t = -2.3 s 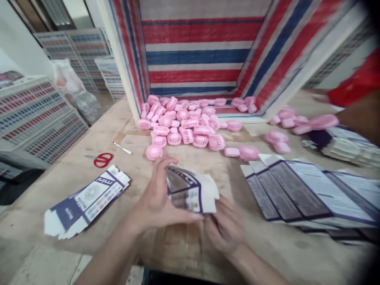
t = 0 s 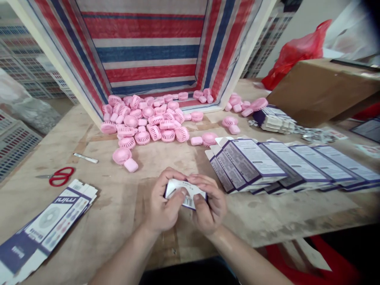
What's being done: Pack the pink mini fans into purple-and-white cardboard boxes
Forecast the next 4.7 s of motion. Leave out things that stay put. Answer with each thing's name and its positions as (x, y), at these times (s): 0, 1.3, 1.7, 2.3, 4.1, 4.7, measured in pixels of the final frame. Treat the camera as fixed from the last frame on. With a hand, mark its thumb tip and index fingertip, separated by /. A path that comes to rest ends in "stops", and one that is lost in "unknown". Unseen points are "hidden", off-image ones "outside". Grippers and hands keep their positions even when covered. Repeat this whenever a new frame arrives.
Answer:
purple-and-white cardboard box: (186, 194) (180, 197) (177, 197) (210, 167) (207, 167) (207, 167)
purple-and-white cardboard box: (46, 226) (46, 226) (46, 226) (46, 226) (143, 249) (183, 220)
pink mini fan: (125, 158) (117, 159) (172, 203) hidden hidden hidden
left hand: (186, 189)/(186, 183) (111, 141)/(105, 134) (174, 208)/(172, 186) (206, 171)/(202, 161) (200, 244)/(188, 189) (188, 217)/(201, 210)
right hand: (199, 194)/(198, 188) (176, 218)/(178, 196) (175, 219)/(176, 199) (199, 226)/(181, 214) (201, 204)/(201, 189) (208, 209)/(207, 189)

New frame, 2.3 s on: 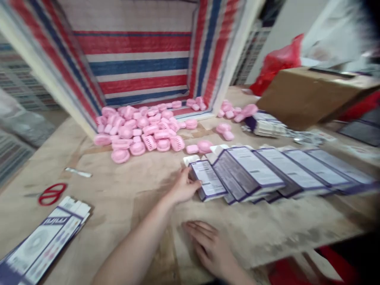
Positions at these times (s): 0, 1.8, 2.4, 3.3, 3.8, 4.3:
purple-and-white cardboard box: (46, 241) (172, 262) (184, 243) (171, 227) (176, 217) (189, 226)
pink mini fan: (121, 144) (121, 144) (121, 144) (121, 144) (118, 165) (144, 207)
left hand: (205, 181)/(200, 171) (199, 275)/(184, 208) (185, 243)/(198, 234) (160, 205)/(156, 187) (121, 157)/(119, 158) (136, 214)/(121, 165)
right hand: (200, 243)/(181, 230) (200, 224)/(198, 207) (208, 229)/(205, 208) (183, 251)/(183, 220) (184, 234)/(178, 210) (180, 235)/(176, 209)

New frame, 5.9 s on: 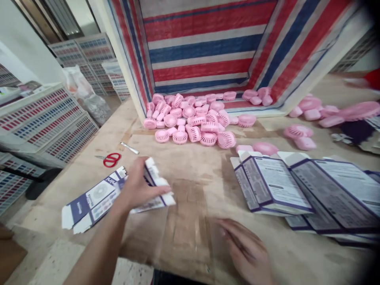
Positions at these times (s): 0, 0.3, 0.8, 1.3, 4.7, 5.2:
purple-and-white cardboard box: (145, 190) (232, 223) (240, 224) (308, 244) hidden hidden
left hand: (167, 184)/(151, 160) (279, 247)/(211, 187) (243, 222)/(227, 190) (253, 226)/(293, 214) (142, 153)/(136, 145) (163, 130)/(161, 130)
right hand: (226, 230)/(215, 220) (257, 232)/(259, 204) (264, 219)/(279, 200) (284, 227)/(295, 209) unknown

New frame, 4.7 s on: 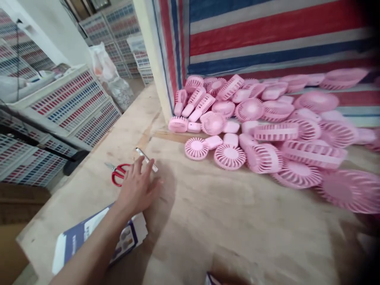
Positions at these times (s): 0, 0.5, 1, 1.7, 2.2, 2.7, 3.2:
purple-and-white cardboard box: (98, 237) (98, 237) (98, 237) (98, 237) (92, 249) (99, 254) hidden
left hand: (160, 178)/(153, 161) (204, 152)/(195, 146) unknown

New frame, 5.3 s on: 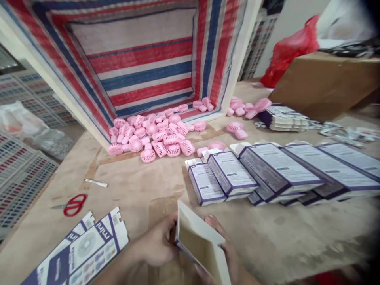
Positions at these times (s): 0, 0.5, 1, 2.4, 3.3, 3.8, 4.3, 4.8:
purple-and-white cardboard box: (201, 244) (192, 226) (191, 223) (215, 178) (249, 180) stops
purple-and-white cardboard box: (86, 252) (86, 252) (86, 252) (86, 252) (85, 249) (181, 279) (215, 274) (196, 257)
pink mini fan: (148, 154) (147, 147) (136, 165) hidden hidden hidden hidden hidden
left hand: (187, 254)/(192, 234) (164, 163)/(161, 154) (125, 164)/(125, 146) (216, 170)/(207, 166) (116, 238)/(108, 220) (206, 275)/(159, 221) outside/(186, 212) (177, 238)/(189, 215)
right hand: (200, 262)/(202, 243) (192, 249)/(188, 218) (190, 243)/(188, 220) (189, 245)/(179, 244) (198, 258)/(179, 251) (206, 245)/(194, 223) (210, 217)/(194, 204) (222, 239)/(216, 223)

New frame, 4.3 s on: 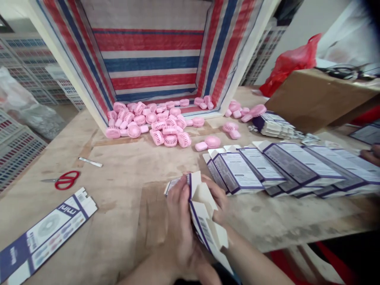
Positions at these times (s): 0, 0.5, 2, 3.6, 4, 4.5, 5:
purple-and-white cardboard box: (205, 218) (190, 207) (191, 203) (233, 169) stops
purple-and-white cardboard box: (46, 234) (46, 234) (46, 234) (46, 234) (38, 237) (43, 237) (173, 241)
left hand: (212, 257)/(181, 183) (173, 199)/(184, 185) (203, 148)/(203, 142) (183, 182)/(177, 167) (93, 213)/(79, 197) (117, 197)/(104, 177) (203, 266)/(174, 186)
right hand: (201, 190)/(188, 180) (209, 207)/(206, 192) (196, 231)/(192, 200) (197, 225)/(185, 216) unknown

